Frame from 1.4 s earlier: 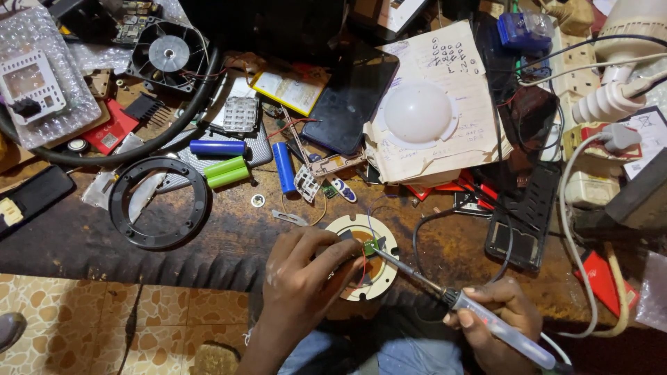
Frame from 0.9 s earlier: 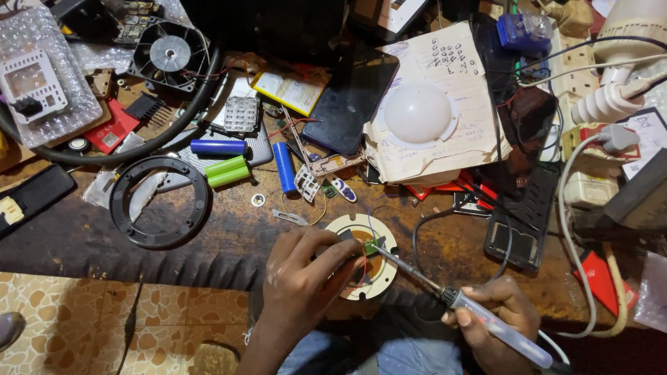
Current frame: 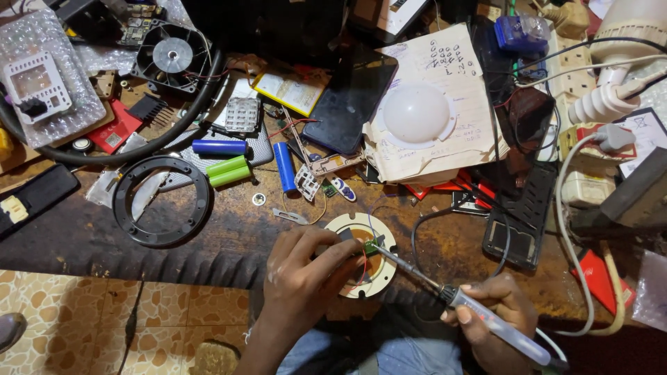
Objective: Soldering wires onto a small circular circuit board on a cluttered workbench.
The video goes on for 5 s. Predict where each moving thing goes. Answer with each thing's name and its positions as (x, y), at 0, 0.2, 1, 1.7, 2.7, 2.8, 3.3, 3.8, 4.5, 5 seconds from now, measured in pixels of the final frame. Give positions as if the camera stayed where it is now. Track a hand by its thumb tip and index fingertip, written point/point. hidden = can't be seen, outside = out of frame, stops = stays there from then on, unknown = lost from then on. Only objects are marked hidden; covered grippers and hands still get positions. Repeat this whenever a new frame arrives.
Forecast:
soldering iron with translucent handle: (454, 297) (455, 298) (450, 304) (443, 304) (439, 307) (441, 304) (441, 305) (434, 303) (427, 302) (426, 303)
small green circuit board with wires: (370, 247) (370, 246) (367, 245) (360, 244) stops
left hand: (362, 254)/(356, 245) (362, 254)/(357, 246) (365, 257)/(352, 240) (367, 259)/(349, 251) (364, 261)/(347, 250) stops
right hand: (462, 306)/(469, 292) (463, 307)/(468, 293) (463, 310)/(469, 298) (455, 313)/(461, 305) (452, 320)/(461, 306) (452, 317)/(461, 303) (451, 311)/(458, 304) (441, 314)/(449, 301) (435, 310)/(442, 302) (432, 308)/(442, 302)

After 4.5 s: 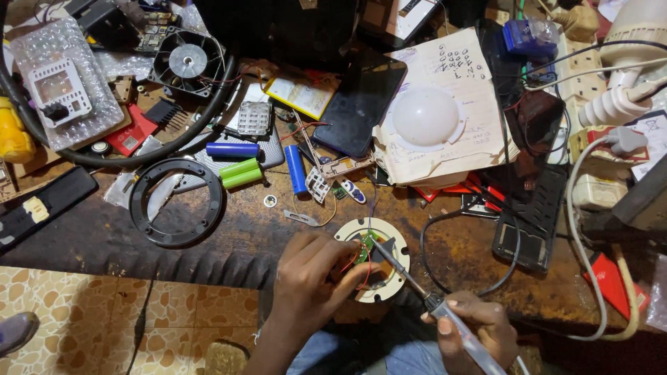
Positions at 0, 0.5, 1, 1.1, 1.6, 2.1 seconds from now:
right hand: (444, 313)/(451, 305) (441, 311)/(450, 304) (442, 311)/(450, 303) (443, 313)/(452, 302) (444, 317)/(451, 309) (452, 319)/(463, 309)

